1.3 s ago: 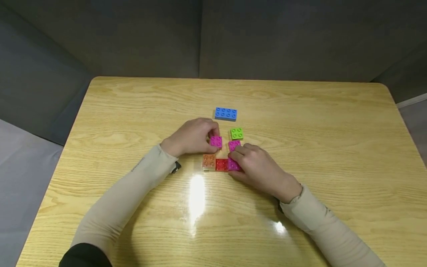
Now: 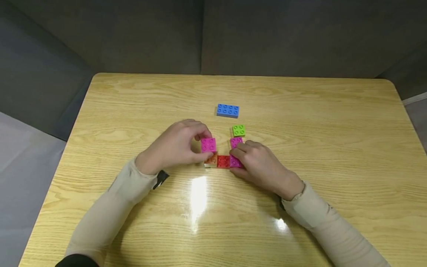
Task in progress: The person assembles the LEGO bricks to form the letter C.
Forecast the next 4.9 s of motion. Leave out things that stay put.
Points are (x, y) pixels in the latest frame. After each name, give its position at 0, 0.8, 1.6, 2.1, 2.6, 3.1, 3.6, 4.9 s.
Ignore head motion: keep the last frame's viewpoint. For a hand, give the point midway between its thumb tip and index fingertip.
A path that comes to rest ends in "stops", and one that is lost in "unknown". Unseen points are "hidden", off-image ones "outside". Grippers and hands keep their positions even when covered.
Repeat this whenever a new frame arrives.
pink 2x2 brick: (209, 145) (210, 154) stops
left hand: (217, 148) (218, 157) stops

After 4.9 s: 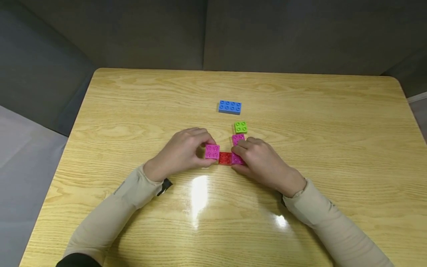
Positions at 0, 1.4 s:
left hand: (220, 154) (227, 129)

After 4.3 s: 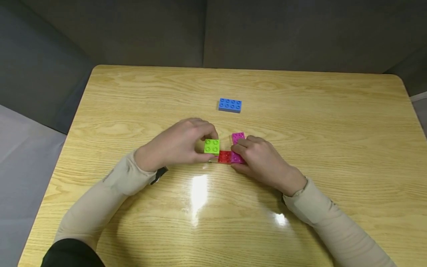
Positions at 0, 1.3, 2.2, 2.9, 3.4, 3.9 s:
right hand: (238, 158) (238, 157) (238, 157) (238, 157) (241, 147) (242, 115)

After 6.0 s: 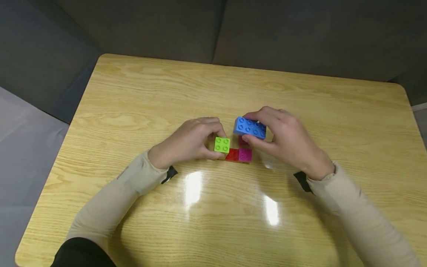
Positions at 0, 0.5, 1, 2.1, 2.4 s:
blue 2x4 brick: (250, 128) (242, 142) (239, 144) stops
right hand: (250, 130) (240, 142) (237, 145) stops

